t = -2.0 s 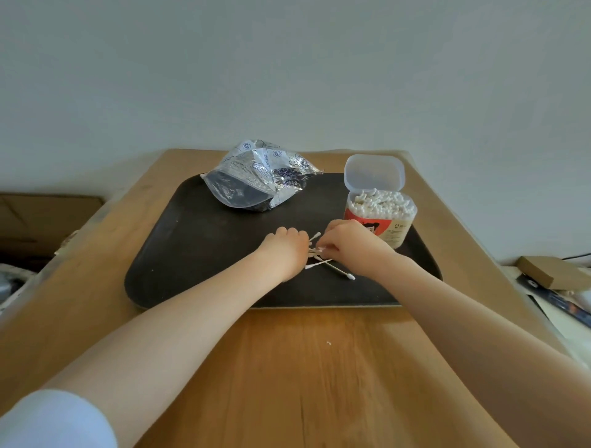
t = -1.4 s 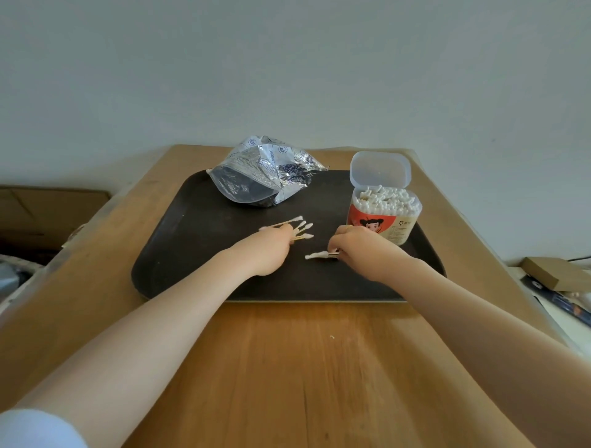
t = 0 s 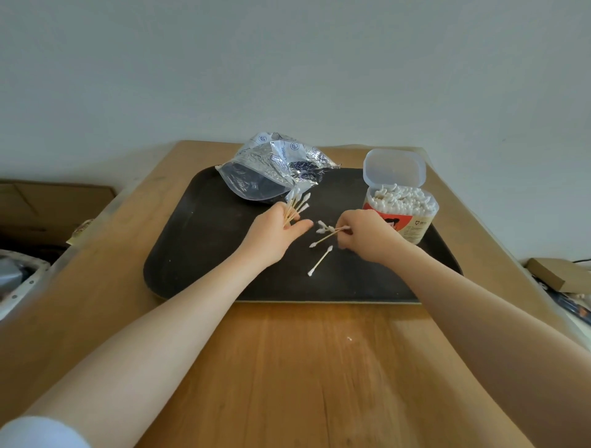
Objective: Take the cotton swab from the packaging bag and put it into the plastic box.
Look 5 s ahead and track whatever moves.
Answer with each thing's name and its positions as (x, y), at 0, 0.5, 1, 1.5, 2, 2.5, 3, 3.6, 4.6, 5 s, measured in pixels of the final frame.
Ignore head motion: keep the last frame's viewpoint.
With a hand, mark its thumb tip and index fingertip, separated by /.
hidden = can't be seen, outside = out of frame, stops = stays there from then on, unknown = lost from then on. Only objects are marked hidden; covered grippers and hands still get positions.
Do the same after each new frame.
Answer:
bunch of wooden cotton swabs: (297, 212) (326, 244) (320, 232) (336, 252) (308, 210) (300, 193) (279, 180) (303, 181) (317, 183) (325, 215)
left hand: (309, 216)/(298, 220) (320, 255)/(309, 252) (302, 239)/(301, 234) (325, 249)/(321, 250) (311, 218)/(311, 229) (309, 196)/(316, 207) (291, 178)/(305, 192) (307, 181)/(319, 177) (332, 188)/(342, 199) (336, 226)/(328, 240)
right hand: (338, 233)/(336, 233) (348, 236)/(342, 238) (361, 241)/(352, 246) (348, 256)/(333, 250) (329, 220)/(329, 236) (315, 233)/(305, 236) (328, 215)/(290, 217) (326, 190)/(332, 176) (357, 183)/(306, 185) (324, 172)/(305, 182)

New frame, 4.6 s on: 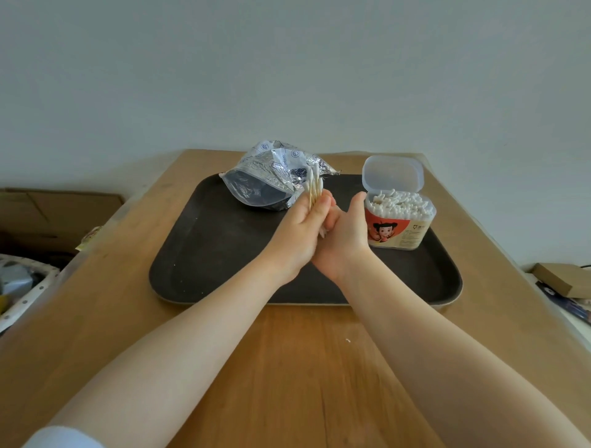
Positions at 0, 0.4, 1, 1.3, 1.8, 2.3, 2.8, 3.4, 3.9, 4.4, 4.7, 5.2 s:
plastic swab box with hinged lid: (399, 220) (399, 220) (399, 220) (399, 220) (399, 220) (399, 220) (400, 211) (405, 221) (398, 224) (389, 222) (390, 222) (388, 227)
bunch of wooden cotton swabs: (315, 188) (323, 220) (319, 222) (320, 212) (332, 198) (367, 172) (409, 167) (407, 184) (391, 199) (384, 204) (384, 204) hidden
left hand: (330, 193)/(339, 203) (335, 230)/(326, 244) (310, 183)/(324, 203) (295, 175)/(317, 198) (312, 175)/(323, 189) (340, 166)/(353, 182) (416, 227)/(379, 197) (404, 250)/(391, 201) (391, 247)/(380, 203) (390, 238)/(364, 197) (392, 238)/(372, 190) (385, 231)/(367, 197)
right hand: (354, 188)/(305, 190) (321, 178)/(303, 188) (323, 193)/(337, 214) (317, 191)/(332, 210) (328, 198)/(325, 189) (378, 169)/(374, 168) (418, 170)/(417, 168) (420, 186)/(417, 186) (401, 194)/(401, 196) (389, 199)/(386, 204) (385, 193)/(380, 197) (342, 205)/(340, 187)

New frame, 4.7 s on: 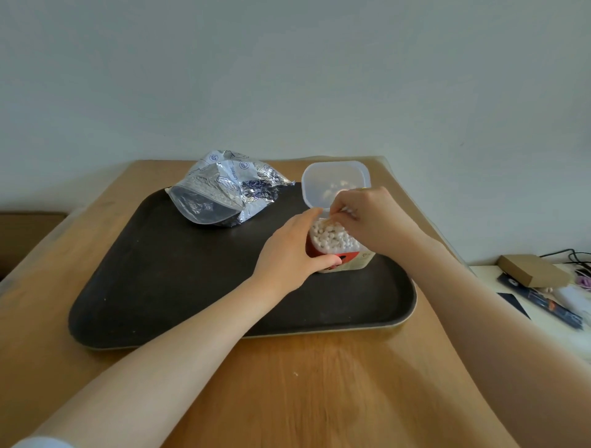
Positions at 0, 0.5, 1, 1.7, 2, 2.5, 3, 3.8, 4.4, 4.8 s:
silver foil packaging bag: (225, 188) (225, 188) (225, 188) (225, 188) (225, 185) (223, 202) (226, 206) (187, 189) stops
plastic swab box with hinged lid: (338, 240) (338, 244) (291, 245) (305, 218) (316, 218) (316, 218) (316, 218) (298, 231) stops
left hand: (343, 255)/(322, 204) (337, 247)/(319, 211) (296, 249)/(280, 193) (224, 215)/(232, 208) (189, 203)/(194, 167) (187, 165)/(193, 165) (214, 203)/(232, 185) (280, 211)/(277, 180) (285, 229)/(285, 192) (280, 232)/(283, 201)
right hand: (334, 207)/(330, 211) (289, 222)/(291, 200) (288, 247)/(279, 209) (299, 219)/(299, 182) (230, 216)/(240, 201) (266, 222)/(271, 210) (253, 214)/(255, 221) (311, 234)/(309, 200) (301, 235)/(294, 192) (293, 236)/(279, 213)

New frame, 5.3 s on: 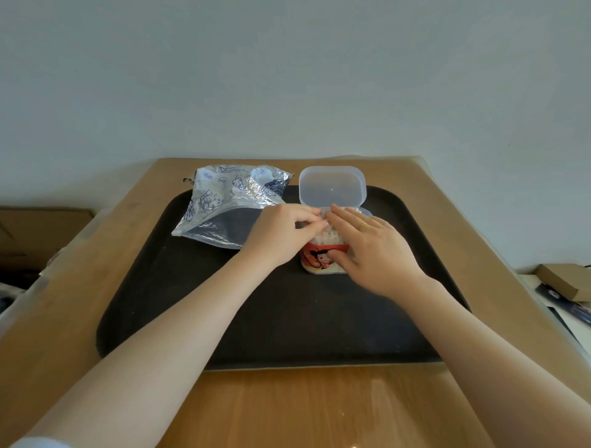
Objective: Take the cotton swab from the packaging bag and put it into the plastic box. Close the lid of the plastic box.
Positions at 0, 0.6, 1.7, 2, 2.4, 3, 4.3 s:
silver foil packaging bag: (231, 203) (231, 203) (231, 203) (231, 203) (231, 203) (216, 196) hidden
plastic swab box with hinged lid: (329, 242) (332, 239) (335, 230) (333, 231) (335, 229) (333, 219) (339, 271)
left hand: (326, 219)/(326, 212) (330, 205)/(317, 189) (326, 173)/(310, 149) (317, 231)/(325, 204) (318, 225)/(327, 202) (201, 219)/(209, 172) (389, 319)/(435, 281)
right hand: (324, 248)/(324, 206) (340, 211)/(343, 185) (360, 178)/(361, 160) (345, 236)/(344, 211) (351, 230)/(344, 212) (316, 235)/(307, 229) (507, 268)/(400, 261)

